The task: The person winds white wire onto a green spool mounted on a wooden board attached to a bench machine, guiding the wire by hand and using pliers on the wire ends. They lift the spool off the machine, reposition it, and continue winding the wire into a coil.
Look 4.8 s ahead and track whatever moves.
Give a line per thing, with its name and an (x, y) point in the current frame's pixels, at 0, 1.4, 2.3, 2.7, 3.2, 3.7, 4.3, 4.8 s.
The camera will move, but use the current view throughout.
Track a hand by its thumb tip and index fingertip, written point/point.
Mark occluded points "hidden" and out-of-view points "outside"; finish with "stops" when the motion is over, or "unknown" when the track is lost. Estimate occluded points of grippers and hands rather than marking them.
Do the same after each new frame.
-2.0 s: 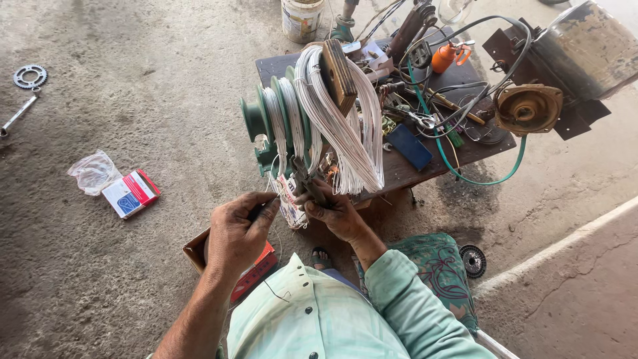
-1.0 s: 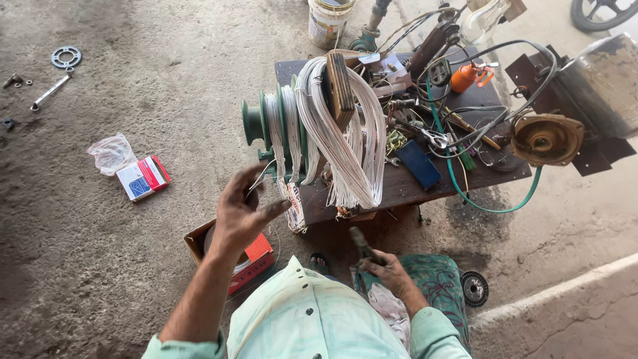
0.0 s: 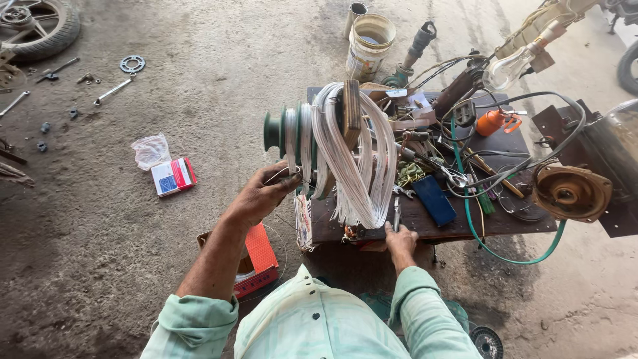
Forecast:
green spool on wooden board with white wire coils: (329, 143) (332, 142) (335, 146) (335, 146) (336, 150) (339, 152) (344, 155) (348, 156)
short piece of white wire: hidden hidden (312, 230) (336, 233) (346, 208) (338, 195) (342, 201) (342, 208)
left hand: (298, 180)/(305, 172) (308, 191)/(312, 180) (292, 225)/(286, 216) (291, 193)/(286, 155) (314, 204)/(318, 188) (311, 201)/(318, 191) (328, 208)/(331, 197) (331, 209)/(334, 196)
right hand: (384, 217)/(398, 220) (288, 234)/(322, 190) (319, 252)/(315, 247) (329, 250)/(328, 240) (343, 223)/(331, 221) (333, 205)/(343, 186) (337, 215)/(345, 192) (344, 229)/(344, 209)

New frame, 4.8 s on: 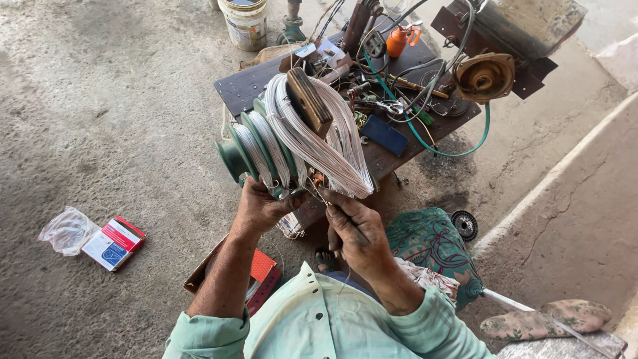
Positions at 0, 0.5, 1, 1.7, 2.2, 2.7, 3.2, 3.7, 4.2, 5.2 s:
dark-handled pliers: (375, 177) (375, 177) (375, 177) (375, 177) (375, 177) (375, 177) (375, 177) (368, 160) (367, 196) (300, 204)
green spool on wooden board with white wire coils: (293, 138) (288, 137) (288, 137) (288, 139) (294, 127) (288, 130) (269, 141) (281, 137) stops
short piece of white wire: (318, 193) (318, 200) (312, 207) (313, 209) (299, 208) (269, 210) (243, 211) (247, 221) (263, 203) (284, 216)
left hand: (305, 198)/(300, 184) (294, 201)/(293, 182) (304, 187)/(295, 175) (304, 192)/(301, 179) (301, 187)/(296, 170) (297, 188)/(293, 167) (280, 192)/(273, 194) (256, 212)/(230, 205) (267, 225)/(258, 204) (292, 227)/(286, 212)
right hand: (331, 213)/(320, 193) (337, 226)/(323, 209) (325, 235)/(314, 204) (325, 239)/(312, 202) (306, 239)/(296, 206) (274, 239)/(266, 203) (364, 214)/(358, 210) (348, 187)/(358, 170) (367, 205)/(365, 205) (310, 227)/(297, 222)

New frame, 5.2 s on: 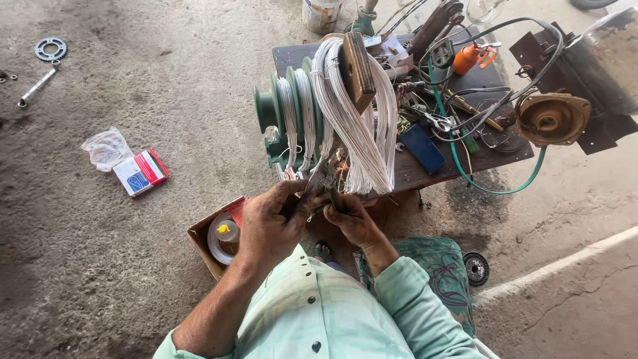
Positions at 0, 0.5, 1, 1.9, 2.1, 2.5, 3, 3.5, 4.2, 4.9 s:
dark-handled pliers: (325, 179) (327, 181) (327, 177) (324, 178) (322, 175) (353, 239) (395, 173) (397, 160) stops
short piece of white wire: (306, 187) (315, 182) (312, 180) (354, 218) (363, 227) hidden hidden hidden hidden hidden
left hand: (311, 200)/(309, 184) (315, 206)/(313, 188) (311, 204)/(308, 189) (318, 212)/(319, 204) (340, 237)/(346, 229) (299, 187)/(281, 168) (311, 174)/(307, 140) (306, 166)/(310, 156) (308, 166)/(313, 154) (201, 168)/(210, 167)
right hand: (327, 211)/(316, 203) (323, 201)/(315, 194) (322, 198)/(314, 195) (319, 196)/(318, 196) (321, 199)/(314, 194) (352, 255)/(350, 252) (390, 180)/(393, 181) (320, 192)/(332, 159) (318, 155)/(328, 150) (320, 235)/(321, 228)

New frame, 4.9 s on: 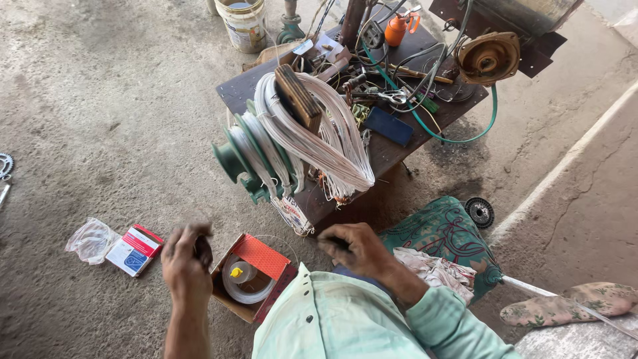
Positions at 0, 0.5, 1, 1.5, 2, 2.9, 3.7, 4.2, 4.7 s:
silver open-ended wrench: (362, 130) (362, 130) (362, 130) (362, 130) (347, 128) (402, 7) (383, 46) outside (337, 19)
left hand: (191, 229)/(198, 225) (326, 238)/(337, 231) (381, 225)/(371, 198) (282, 228)/(263, 222) (307, 203)/(233, 193) (285, 188)/(271, 166) (282, 170)/(265, 150) (277, 173)/(263, 154) (277, 172)/(264, 154)
right hand: (324, 246)/(323, 239) (333, 260)/(326, 253) (389, 217)/(381, 216) (361, 135)/(365, 132) (338, 140)/(342, 129) (372, 65)/(374, 52) (342, 151)/(354, 144) (361, 56)/(371, 37) (277, 17)/outside

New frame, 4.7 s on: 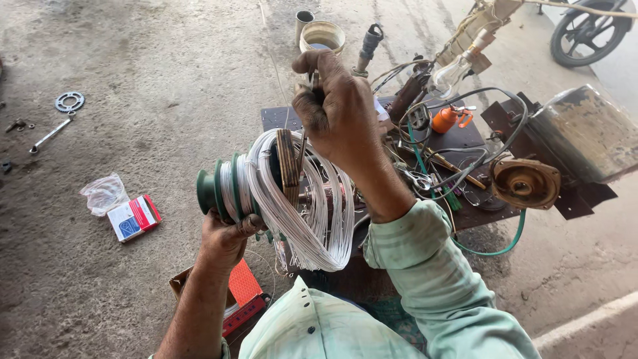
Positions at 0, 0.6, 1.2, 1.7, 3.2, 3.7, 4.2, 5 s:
silver open-ended wrench: (304, 138) (321, 210) (361, 177) (310, 141) (316, 141) (304, 130) (363, 216) (381, 209)
green spool on wooden board with white wire coils: (270, 187) (257, 191) (267, 190) (269, 191) (268, 189) (265, 190) stops
left hand: (257, 219)/(257, 196) (244, 225)/(239, 192) (254, 224)/(253, 199) (257, 226)/(252, 188) (256, 220)/(255, 197) (254, 221)/(253, 197) (246, 225)/(239, 187) (245, 227)/(242, 189)
right hand: (304, 90)/(296, 67) (318, 236)/(328, 234) (379, 169)/(391, 157) (307, 113)/(304, 94) (322, 107)/(314, 82) (301, 91)/(295, 75) (360, 236)/(373, 244) (407, 189)/(406, 186)

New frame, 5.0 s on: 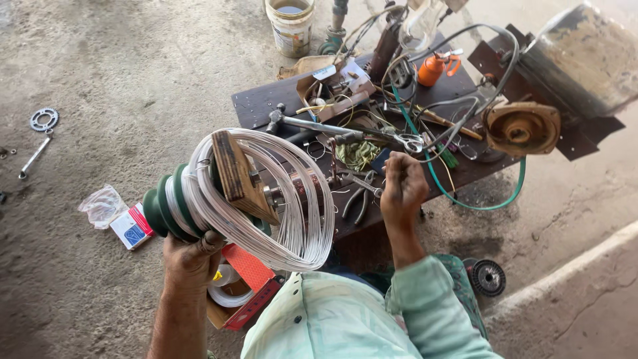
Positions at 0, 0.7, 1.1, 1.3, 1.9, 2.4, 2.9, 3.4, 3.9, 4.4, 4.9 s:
green spool on wooden board with white wire coils: (221, 194) (227, 195) (228, 195) (227, 193) (225, 190) (223, 180) (237, 186) (221, 196) (210, 205) (216, 201) (224, 209)
left hand: (216, 236)/(210, 193) (221, 233)/(213, 198) (218, 233)/(214, 200) (217, 233)/(213, 197) (217, 231)/(214, 194) (219, 227)/(216, 201) (234, 231)/(229, 193) (241, 257)/(248, 245) (267, 248)/(278, 241) (293, 247)/(295, 242) (272, 256)/(284, 250)
right hand: (391, 159)/(389, 156) (265, 182)/(262, 166) (269, 175)/(268, 168) (258, 176)/(257, 174) (271, 180)/(256, 164) (266, 189)/(254, 160) (264, 189)/(261, 165) (264, 191)/(258, 170) (262, 199)/(260, 180) (259, 190)/(251, 176) (361, 164)/(367, 161)

